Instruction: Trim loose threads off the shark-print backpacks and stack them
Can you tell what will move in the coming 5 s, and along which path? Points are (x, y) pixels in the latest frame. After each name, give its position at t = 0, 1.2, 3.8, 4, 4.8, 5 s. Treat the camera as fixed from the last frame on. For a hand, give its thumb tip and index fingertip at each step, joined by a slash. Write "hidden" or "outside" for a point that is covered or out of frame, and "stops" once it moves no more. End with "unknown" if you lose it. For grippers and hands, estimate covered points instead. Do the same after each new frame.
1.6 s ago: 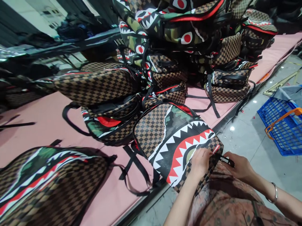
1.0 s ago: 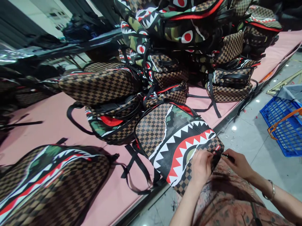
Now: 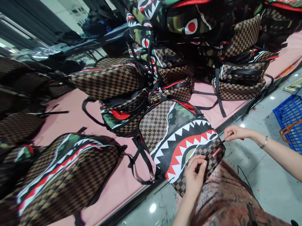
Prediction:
checkered shark-print backpack: (180, 144) (179, 143) (189, 145) (187, 146) (182, 152) (183, 152)
black thread snips with red tie: (228, 136) (219, 144) (190, 170) (189, 167) (182, 163) (184, 162)
left hand: (205, 163)/(206, 164) (196, 162)/(197, 163) (139, 170)/(148, 165) (143, 161)/(148, 163) (162, 182)/(162, 170) (161, 183)/(162, 171)
right hand: (226, 142)/(226, 141) (218, 151)/(219, 149) (190, 175)/(189, 171) (187, 171)/(187, 168) (178, 167)/(178, 165) (179, 168)/(178, 166)

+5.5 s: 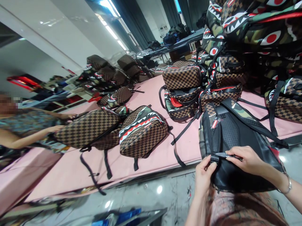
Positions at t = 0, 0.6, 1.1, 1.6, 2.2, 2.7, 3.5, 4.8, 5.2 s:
black thread snips with red tie: (231, 156) (229, 154) (217, 138) (215, 140) (217, 150) (216, 150) (216, 140) (235, 159) (240, 163)
left hand: (217, 163)/(215, 155) (216, 164)/(215, 156) (207, 160)/(211, 155) (206, 159)/(208, 155) (205, 160)/(208, 158) (207, 160)/(209, 158) (175, 191)/(173, 176) (219, 167)/(216, 152) (236, 167)/(236, 167)
right hand: (228, 158)/(227, 157) (225, 157)/(224, 156) (218, 141)/(218, 146) (215, 142)/(214, 140) (218, 151)/(216, 150) (217, 150)/(216, 149) (210, 143)/(215, 143) (236, 167)/(230, 159) (234, 162)/(230, 162)

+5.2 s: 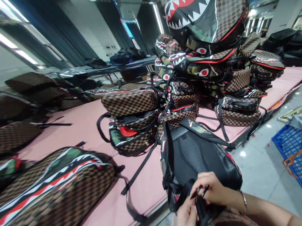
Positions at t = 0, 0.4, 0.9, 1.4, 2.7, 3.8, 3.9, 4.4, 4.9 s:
checkered shark-print backpack: (198, 164) (197, 168) (198, 169) (199, 169) stops
black thread snips with red tie: (201, 191) (203, 186) (202, 188) (204, 175) (176, 187) (193, 183) (196, 189) (196, 192) (196, 188)
left hand: (199, 197)/(201, 195) (192, 198)/(200, 202) (196, 202)/(204, 207) outside (170, 196)/(171, 187) (176, 199)/(178, 197) (176, 198)/(179, 196) (179, 196)/(181, 194) (178, 194)/(181, 192)
right hand: (195, 193)/(192, 194) (208, 185)/(201, 183) (205, 188)/(199, 187) (202, 178)/(199, 177) (171, 199)/(171, 195) (192, 187)/(189, 183) (193, 192)/(191, 188) (192, 197)/(191, 197) (194, 192)/(193, 193)

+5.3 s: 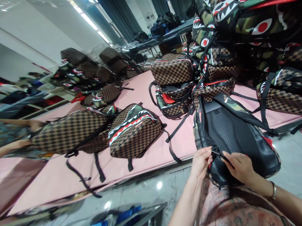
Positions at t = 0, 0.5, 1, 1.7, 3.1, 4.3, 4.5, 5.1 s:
checkered shark-print backpack: (233, 140) (233, 140) (230, 143) (226, 143) (217, 132) (211, 130) (211, 131) (209, 129)
black thread snips with red tie: (223, 156) (225, 155) (222, 131) (219, 127) (205, 117) (197, 118) (196, 120) (199, 114)
left hand: (214, 150)/(214, 149) (213, 152)/(213, 152) (194, 117)/(197, 120) (211, 134)/(207, 129) (199, 139)/(197, 131) (194, 135)/(194, 129) (195, 135)/(196, 128) (190, 133)/(192, 126)
right hand: (225, 160)/(222, 154) (227, 159)/(222, 154) (222, 131)/(220, 131) (217, 129)/(219, 129) (205, 120)/(205, 119) (195, 123)/(197, 122) (194, 125)/(196, 124) (200, 115)/(198, 114)

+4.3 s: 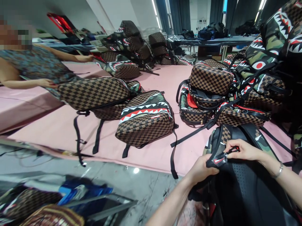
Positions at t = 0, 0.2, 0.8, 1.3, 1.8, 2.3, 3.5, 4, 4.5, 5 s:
checkered shark-print backpack: (248, 181) (249, 182) (247, 178) (248, 179) (249, 183) (254, 189) hidden (250, 195) (259, 206) (262, 216)
black thread snips with red tie: (230, 151) (230, 153) (233, 146) (230, 148) (234, 153) (248, 164) hidden outside outside outside
left hand: (221, 173)/(221, 163) (223, 174)/(224, 162) (218, 168)/(219, 156) (221, 168)/(221, 158) (229, 166)/(227, 152) (246, 169)/(241, 156) unknown
right hand: (227, 158)/(227, 154) (226, 160)/(225, 157) (234, 148)/(231, 145) (229, 151)/(226, 148) (233, 154)/(230, 152) (254, 167)/(250, 160) unknown

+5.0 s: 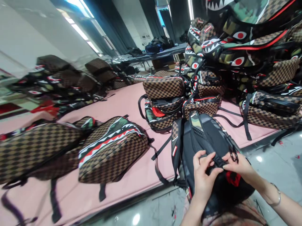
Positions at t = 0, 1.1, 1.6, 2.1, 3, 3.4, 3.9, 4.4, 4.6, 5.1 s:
black thread snips with red tie: (234, 155) (235, 155) (233, 154) (240, 150) (242, 154) (230, 154) (230, 154) (251, 165) (256, 163) (234, 172)
left hand: (221, 169)/(214, 155) (221, 159)/(224, 163) (223, 156)/(225, 162) (221, 154)/(221, 162) (214, 152)/(213, 156) (217, 153)/(216, 155) (219, 152)/(218, 154) (217, 149)/(214, 157) (226, 161)/(221, 154) (175, 162)/(181, 161)
right hand: (222, 167)/(223, 162) (239, 157)/(233, 153) (236, 154)/(231, 152) (240, 155)/(233, 149) (242, 157)/(239, 153) (234, 154)/(232, 154) (233, 156)/(230, 155) (247, 168)/(250, 168) (245, 165)/(253, 173) (227, 175)/(236, 180)

